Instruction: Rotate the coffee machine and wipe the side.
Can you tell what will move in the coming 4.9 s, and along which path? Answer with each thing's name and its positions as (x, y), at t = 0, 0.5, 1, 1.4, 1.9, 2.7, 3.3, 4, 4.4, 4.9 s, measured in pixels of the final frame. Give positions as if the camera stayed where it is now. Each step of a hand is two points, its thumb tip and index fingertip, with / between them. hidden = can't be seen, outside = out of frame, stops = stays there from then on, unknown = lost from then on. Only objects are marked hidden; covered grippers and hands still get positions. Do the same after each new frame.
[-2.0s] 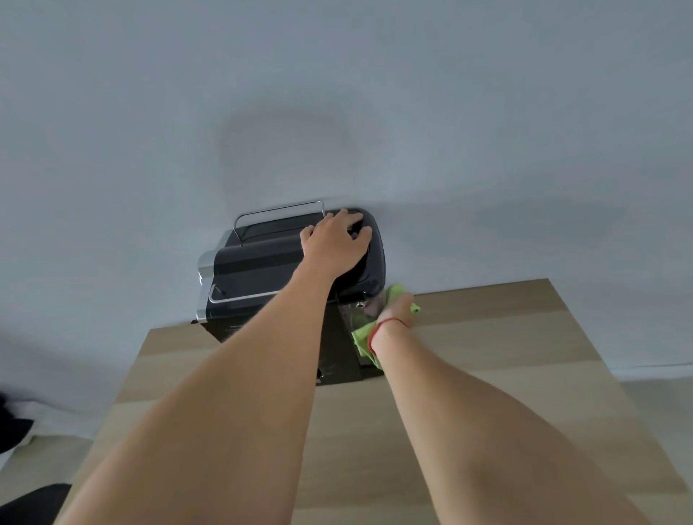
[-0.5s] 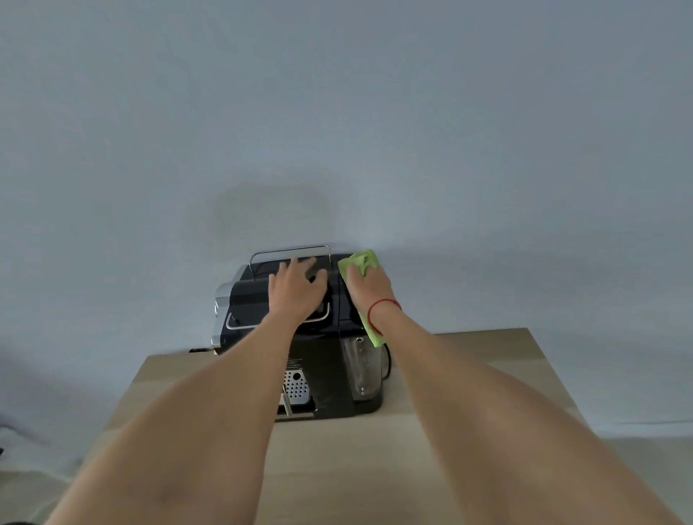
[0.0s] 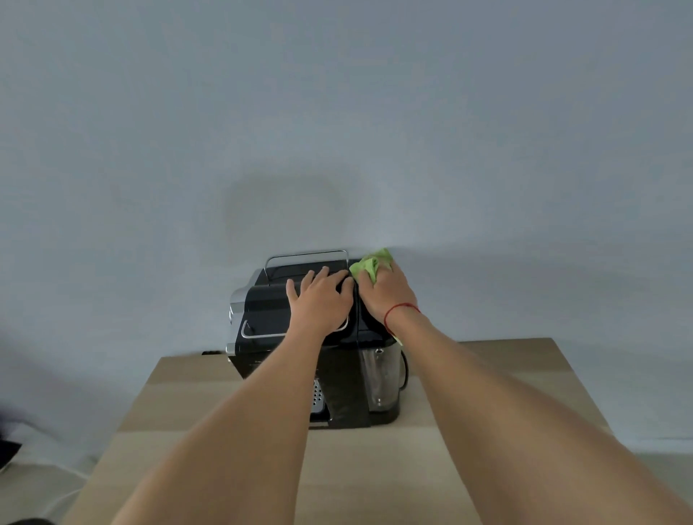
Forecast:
black coffee machine: (323, 338) (322, 340) (299, 370) (299, 367) (317, 379) (336, 397) (333, 366) (322, 369) stops
green cleaning cloth: (374, 266) (381, 274) (365, 310) (360, 320) (391, 319) (371, 304) (346, 277) (343, 294) (341, 314) (336, 289)
left hand: (348, 277)/(346, 266) (298, 292)/(274, 279) (249, 296)/(230, 308) (274, 286)/(253, 275) (274, 306)/(249, 306) (287, 315)/(268, 331) (265, 302)/(265, 320) (257, 301)/(260, 313) (254, 307)/(264, 316) (258, 302)/(265, 311)
right hand: (359, 270)/(360, 268) (370, 270)/(371, 274) (318, 302)/(337, 288) (333, 321)/(333, 299) (377, 325)/(378, 298) (397, 318)/(376, 291) (375, 287)/(349, 271) (324, 312)/(329, 297) (304, 319)/(314, 300) (297, 286)/(296, 274)

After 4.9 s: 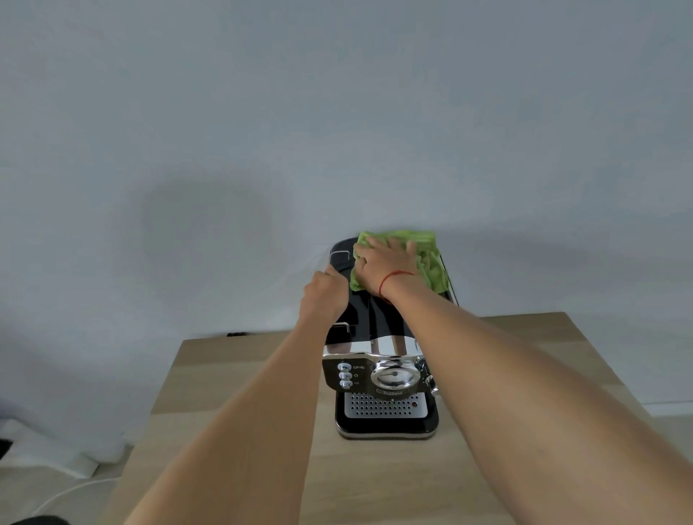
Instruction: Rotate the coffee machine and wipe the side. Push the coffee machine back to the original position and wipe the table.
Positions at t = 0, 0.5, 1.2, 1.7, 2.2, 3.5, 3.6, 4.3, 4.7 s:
black coffee machine: (384, 338) (388, 339) (392, 341) (391, 340) (396, 352) (396, 352) (396, 352) (395, 341) (393, 339)
green cleaning cloth: (409, 258) (406, 283) (397, 291) (413, 286) (399, 305) outside outside stops
left hand: (326, 272)/(324, 283) (327, 270)/(326, 285) (315, 279)/(323, 288) (322, 278)/(331, 290) (374, 289)/(353, 291) (348, 514)/(322, 503) (330, 457)/(304, 450) (356, 344)/(358, 352) (358, 349)/(343, 349)
right hand: (362, 257)/(353, 247) (353, 294)/(340, 286) (350, 310)/(337, 293) (358, 286)/(363, 263) (393, 299)/(424, 290) outside/(416, 483) (420, 470)/(425, 438) (439, 334)/(444, 321) (442, 339)/(458, 328)

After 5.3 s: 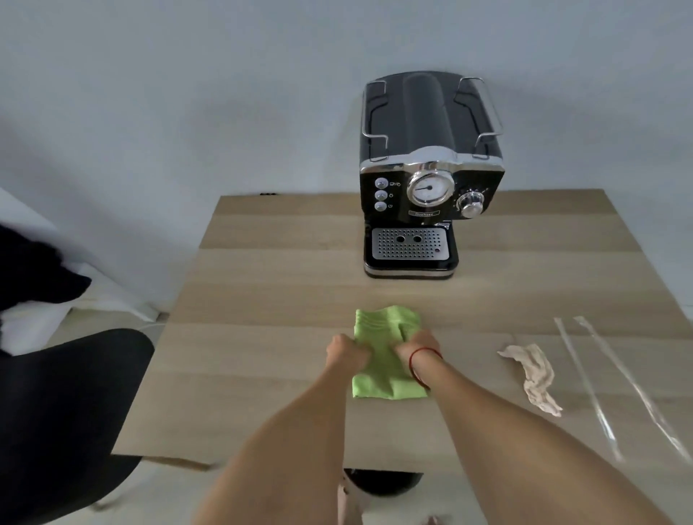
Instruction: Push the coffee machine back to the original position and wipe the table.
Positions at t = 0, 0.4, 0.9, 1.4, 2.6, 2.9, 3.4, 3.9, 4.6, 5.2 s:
green cleaning cloth: (388, 352) (318, 258) (310, 221) (319, 239) (328, 227) (311, 252) (307, 239) (281, 221) (282, 272) (252, 262)
left hand: (365, 351)/(360, 356) (305, 263)/(303, 266) (273, 227)/(267, 223) (254, 247)/(242, 234) (253, 255)/(242, 240) (253, 255)/(243, 241) (253, 255)/(243, 240) (230, 258)/(220, 243) (234, 280)/(227, 265) (225, 293)/(218, 276)
right hand: (391, 344)/(407, 340) (334, 256)/(344, 256) (311, 225)/(337, 200) (317, 256)/(310, 243) (337, 240)/(331, 226) (325, 264)/(310, 250) (317, 251)/(303, 242) (289, 228)/(277, 221) (282, 268)/(278, 264) (249, 257)/(251, 258)

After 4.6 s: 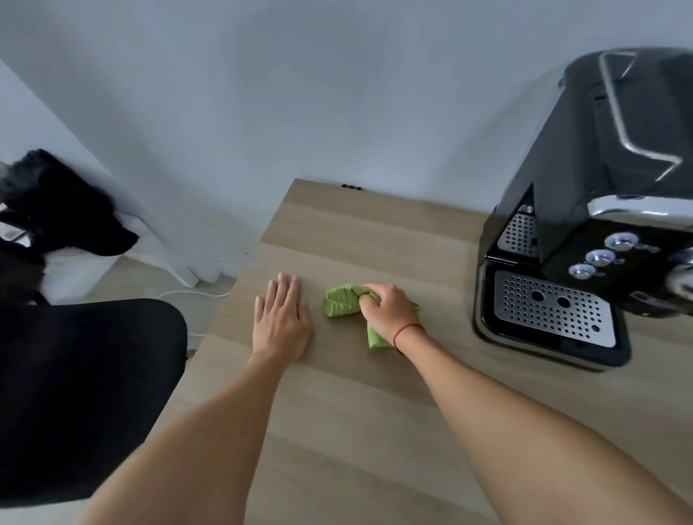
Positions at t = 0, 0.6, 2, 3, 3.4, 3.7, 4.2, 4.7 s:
green cleaning cloth: (370, 312) (336, 287) (375, 359) (409, 360) (421, 343) (408, 398) (372, 377) (397, 401)
left hand: (299, 297)/(292, 273) (284, 313)/(278, 286) (300, 344)/(288, 317) (325, 347)/(313, 317) (325, 347)/(313, 315) (320, 369)/(311, 335) (302, 379)/(294, 345) (285, 403)/(279, 365)
right hand: (364, 298)/(357, 288) (324, 274)/(322, 271) (390, 345)/(394, 358) (417, 342)/(403, 330) (415, 344)/(391, 327) (407, 383)/(389, 382) (361, 379)/(344, 363) (372, 422)/(382, 382)

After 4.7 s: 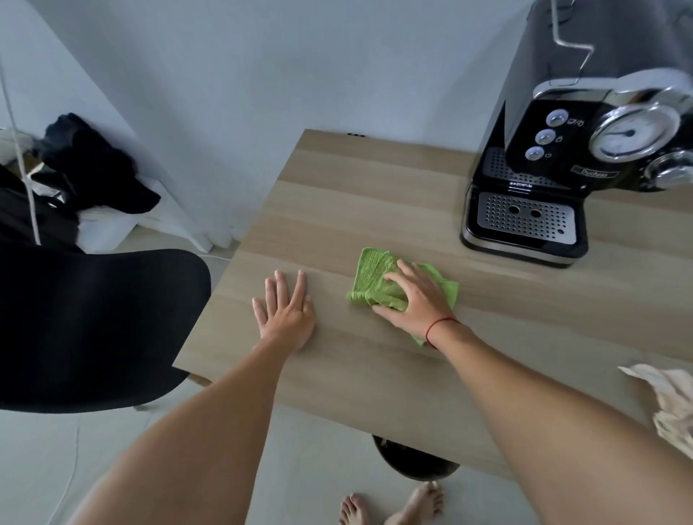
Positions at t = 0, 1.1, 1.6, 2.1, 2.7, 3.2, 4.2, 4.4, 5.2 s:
green cleaning cloth: (396, 290) (420, 329) (402, 314) (480, 278) (467, 324) (409, 289) (484, 332) (507, 309) (514, 311)
left hand: (306, 296)/(299, 270) (315, 311)/(305, 281) (313, 313)/(302, 282) (386, 294)/(380, 265) (364, 298)/(356, 268) (345, 300)/(339, 272) (406, 288)/(403, 260) (429, 277)/(423, 251) (405, 306)/(414, 274)
right hand: (376, 304)/(384, 279) (438, 333)/(393, 316) (414, 330)/(377, 313) (491, 291)/(460, 268) (473, 332)/(442, 314) (411, 301)/(382, 287) (474, 335)/(453, 327) (516, 314)/(486, 297) (517, 316)/(494, 292)

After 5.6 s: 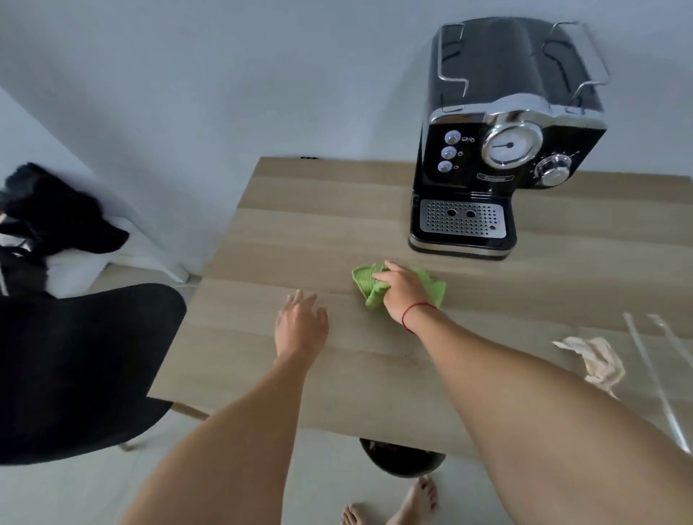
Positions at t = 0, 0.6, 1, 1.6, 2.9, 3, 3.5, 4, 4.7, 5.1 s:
green cleaning cloth: (394, 286) (382, 310) (288, 329) (276, 320) (446, 315) (423, 324) (438, 342) (435, 369) (428, 387) (413, 408)
left hand: (321, 306)/(312, 289) (263, 326)/(247, 301) (227, 346)/(221, 323) (227, 349)/(214, 325) (357, 351)/(347, 321) (351, 355)/(341, 321) (355, 369)/(341, 339) (356, 374)/(344, 341) (363, 383)/(351, 347) (363, 398)/(356, 362)
right hand: (400, 289)/(375, 272) (389, 314)/(361, 309) (293, 340)/(265, 337) (277, 335)/(249, 322) (446, 331)/(413, 302) (419, 344)/(385, 326) (460, 350)/(425, 332) (450, 391)/(422, 356) (447, 399)/(416, 367) (454, 419)/(420, 384)

